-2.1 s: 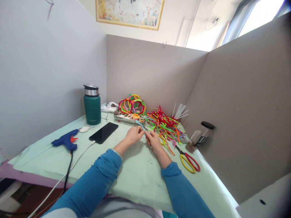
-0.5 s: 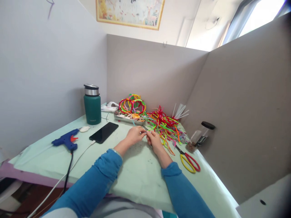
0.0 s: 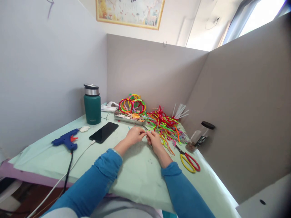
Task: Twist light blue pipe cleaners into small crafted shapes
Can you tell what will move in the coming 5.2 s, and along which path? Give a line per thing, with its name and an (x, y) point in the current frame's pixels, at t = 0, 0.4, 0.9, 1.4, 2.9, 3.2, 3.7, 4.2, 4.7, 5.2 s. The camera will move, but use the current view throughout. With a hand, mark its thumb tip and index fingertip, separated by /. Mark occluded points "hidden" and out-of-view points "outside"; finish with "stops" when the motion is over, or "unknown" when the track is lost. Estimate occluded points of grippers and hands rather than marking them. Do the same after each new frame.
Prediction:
light blue pipe cleaner: (145, 131) (146, 131) (146, 131) (146, 131) (144, 132) (144, 133) (144, 131) (144, 132) (144, 137) (145, 138)
right hand: (147, 131)/(148, 136) (147, 131)/(148, 136) (147, 131)/(148, 136) (147, 131)/(148, 136) (145, 132)/(145, 136) (144, 133)/(145, 137) (141, 137)/(143, 140) (143, 139)/(144, 142) (145, 137)/(146, 140) (146, 136)/(145, 138)

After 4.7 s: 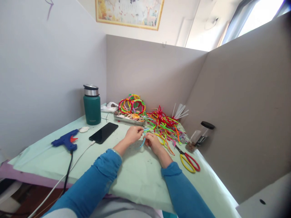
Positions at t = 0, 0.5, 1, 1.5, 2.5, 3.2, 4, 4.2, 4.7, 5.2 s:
left hand: (143, 131)/(144, 132) (143, 133)/(144, 135) (143, 136)/(144, 137) (143, 136)/(143, 137) (143, 134)/(142, 137) (142, 131)/(142, 136) (142, 132)/(141, 137) (142, 132)/(141, 137) stops
right hand: (145, 137)/(146, 140) (145, 136)/(145, 138) (146, 135)/(146, 138) (145, 134)/(146, 138) (145, 133)/(144, 137) (144, 133)/(144, 138) (144, 135)/(144, 137) (144, 135)/(145, 137) (144, 136)/(144, 135) (145, 137)/(143, 135)

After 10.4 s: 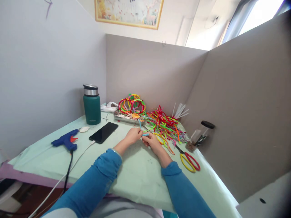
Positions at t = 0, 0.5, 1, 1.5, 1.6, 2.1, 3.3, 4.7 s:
left hand: (142, 131)/(141, 136) (144, 130)/(141, 135) (144, 131)/(143, 134) (144, 131)/(143, 134) (144, 131)/(143, 134) (145, 130)/(142, 133) (143, 134)/(146, 133) (143, 135)/(146, 133)

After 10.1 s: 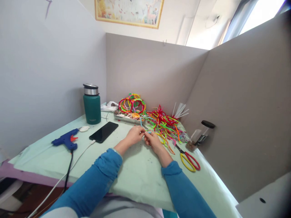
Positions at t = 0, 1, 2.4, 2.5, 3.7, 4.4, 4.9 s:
light blue pipe cleaner: (144, 128) (144, 128) (147, 131) (147, 131) (145, 134) (145, 140) (145, 140)

